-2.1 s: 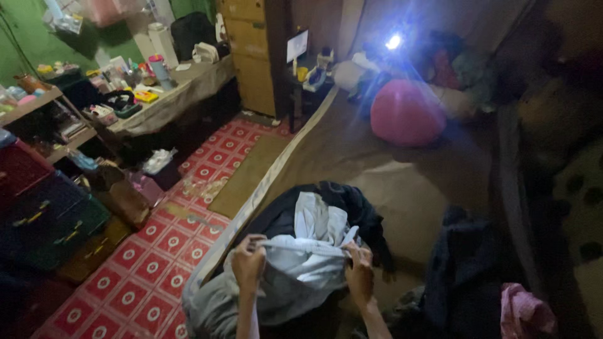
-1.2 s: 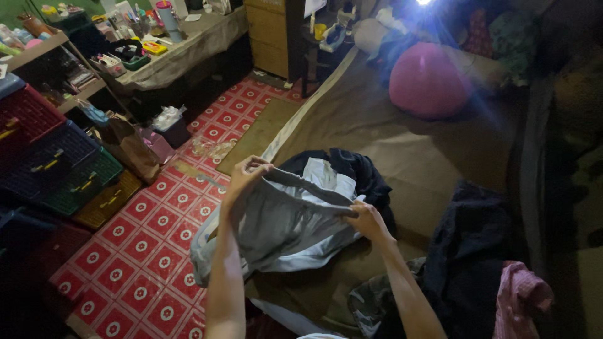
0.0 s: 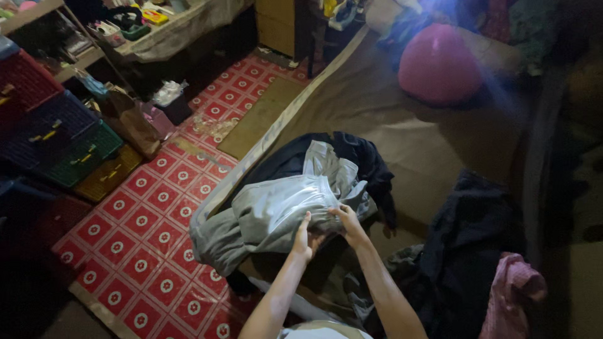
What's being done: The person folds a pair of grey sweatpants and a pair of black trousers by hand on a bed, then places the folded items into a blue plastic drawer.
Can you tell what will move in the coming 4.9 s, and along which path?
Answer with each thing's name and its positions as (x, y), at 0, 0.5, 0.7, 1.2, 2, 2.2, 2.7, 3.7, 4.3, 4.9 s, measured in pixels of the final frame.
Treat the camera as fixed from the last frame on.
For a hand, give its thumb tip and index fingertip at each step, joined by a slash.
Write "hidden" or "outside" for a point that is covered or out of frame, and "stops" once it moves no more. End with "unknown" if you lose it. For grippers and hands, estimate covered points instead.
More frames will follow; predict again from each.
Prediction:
grey sweatpants: (278, 215) (283, 219) (284, 222) (279, 218) (281, 200) (275, 201) (288, 222) (279, 206) (296, 231) (273, 242)
left hand: (308, 215)/(319, 215) (315, 229)/(323, 230) (282, 214)/(290, 209) (266, 226)/(276, 219) (248, 204)/(266, 191) (235, 215)/(253, 192) (273, 220)/(284, 214) (232, 228)/(244, 208) (236, 253)/(237, 250) (292, 233)/(277, 222)
right hand: (332, 208)/(332, 205) (349, 204)/(343, 206) (355, 210)/(352, 211) (294, 245)/(278, 207) (340, 204)/(335, 202) (338, 202)/(334, 200) (275, 223)/(271, 193) (298, 212)/(300, 197) (261, 247)/(257, 229) (315, 212)/(316, 201)

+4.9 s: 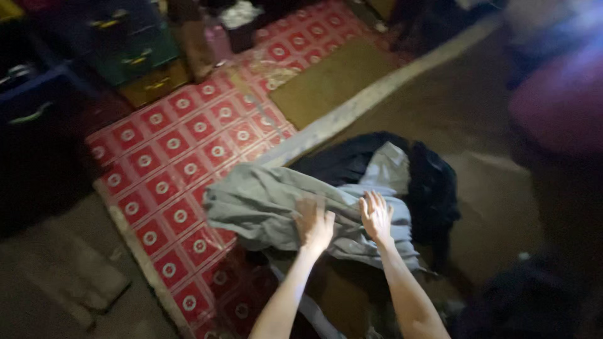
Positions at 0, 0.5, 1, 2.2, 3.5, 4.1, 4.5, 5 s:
grey sweatpants: (306, 215) (301, 202) (336, 202) (337, 190) (355, 249) (367, 270) (362, 262) (357, 259)
left hand: (330, 215)/(319, 198) (377, 209)/(375, 188) (424, 203)/(430, 197) (422, 184)/(435, 176) (301, 259)/(300, 262) (311, 223)/(313, 214) (307, 209)/(309, 205) (276, 190)/(273, 181)
right hand: (360, 203)/(365, 191) (399, 240)/(394, 243) (434, 258)/(458, 266) (420, 259)/(414, 267) (499, 313)/(527, 313) (332, 230)/(333, 227) (334, 224)/(334, 219) (319, 195)/(318, 188)

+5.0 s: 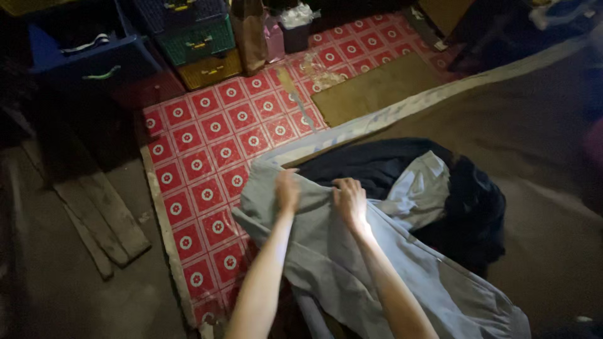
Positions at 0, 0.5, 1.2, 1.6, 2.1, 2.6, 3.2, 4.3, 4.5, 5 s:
grey sweatpants: (363, 259) (351, 238) (343, 236) (342, 242) (368, 255) (352, 250) (390, 224) (399, 178) (410, 167) (410, 176)
left hand: (297, 178)/(296, 168) (261, 156)/(250, 154) (244, 202)/(244, 207) (227, 215)/(226, 217) (336, 225)/(333, 203) (368, 206)/(368, 197) (470, 157)/(468, 153) (456, 180)/(482, 170) (487, 212)/(505, 206) (540, 193)/(545, 190)
right hand: (337, 188)/(337, 182) (302, 177)/(305, 176) (299, 164)/(304, 158) (320, 158)/(325, 154) (341, 215)/(349, 197) (410, 242)/(415, 238) (507, 207)/(513, 203) (503, 240)/(529, 242) (510, 236)/(531, 244) (530, 245)/(548, 255)

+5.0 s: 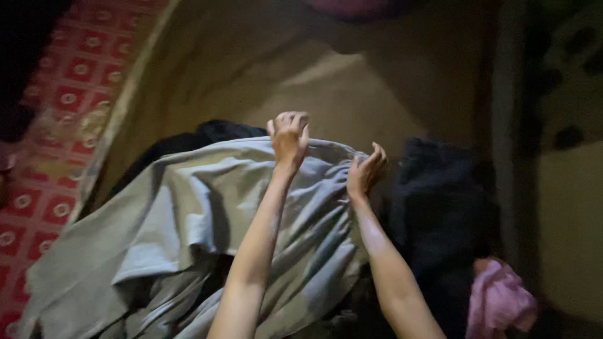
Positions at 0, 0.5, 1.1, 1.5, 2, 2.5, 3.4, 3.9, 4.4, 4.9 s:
grey sweatpants: (221, 221) (264, 256) (263, 246) (271, 257) (255, 242) (270, 253) (271, 261) (243, 288) (241, 276) (245, 278)
left hand: (306, 127)/(306, 120) (116, 279)/(101, 274) (53, 291)/(39, 290) (166, 319)/(146, 313) (237, 309)/(231, 302) outside outside outside outside outside
right hand: (354, 156)/(369, 149) (188, 246)/(175, 228) (150, 210)/(144, 203) (193, 283)/(179, 268) (274, 282)/(272, 272) (250, 325)/(244, 314) (238, 310)/(237, 303) (244, 263)/(242, 260) (212, 338)/(202, 335) outside

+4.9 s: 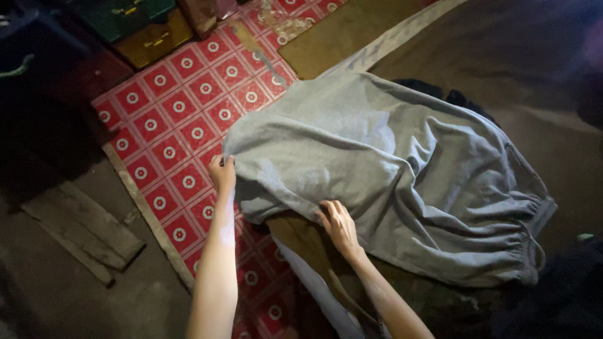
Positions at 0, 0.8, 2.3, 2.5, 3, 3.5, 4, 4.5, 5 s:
grey sweatpants: (386, 179) (398, 178) (368, 163) (369, 163) (377, 172) (364, 183) (386, 171) (385, 160) (386, 163)
left hand: (232, 156)/(228, 157) (244, 190)/(236, 185) (356, 243)/(363, 231) (354, 240)/(356, 236) (337, 246)/(346, 237) (285, 225)/(287, 211) (307, 226)/(317, 209) (388, 260)/(398, 244) (399, 261)/(411, 243)
right hand: (317, 213)/(322, 204) (281, 220)/(281, 218) (482, 242)/(489, 255) (464, 244)/(469, 252) (469, 272)/(496, 254) (461, 281)/(462, 265) (479, 273)/(478, 259) (476, 278)/(477, 264) (490, 280)/(500, 270)

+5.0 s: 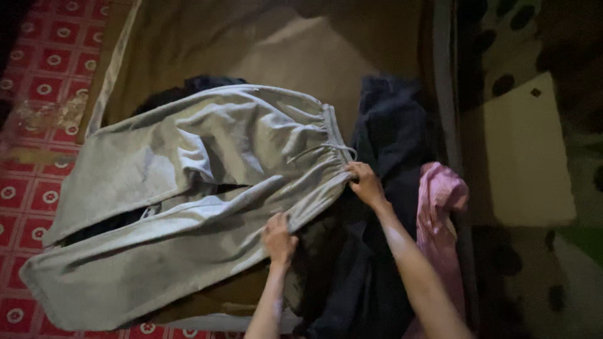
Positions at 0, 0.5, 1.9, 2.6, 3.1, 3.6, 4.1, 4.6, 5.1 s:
grey sweatpants: (198, 193) (176, 178) (202, 194) (193, 197) (201, 191) (213, 184) (202, 194) (181, 203) (189, 173)
left hand: (291, 238)/(285, 216) (197, 162)/(196, 158) (136, 263)/(105, 260) (105, 310)/(79, 299) (72, 277)/(62, 274) (83, 282)/(83, 285) (87, 295)/(101, 296) (85, 275)/(99, 271) (241, 186)/(215, 166)
right hand: (351, 181)/(348, 169) (326, 117)/(326, 119) (179, 218)/(166, 197) (133, 224)/(119, 224) (106, 209)/(119, 201) (112, 206)/(113, 196) (157, 177)/(160, 169) (247, 163)/(263, 151) (306, 145)/(322, 158)

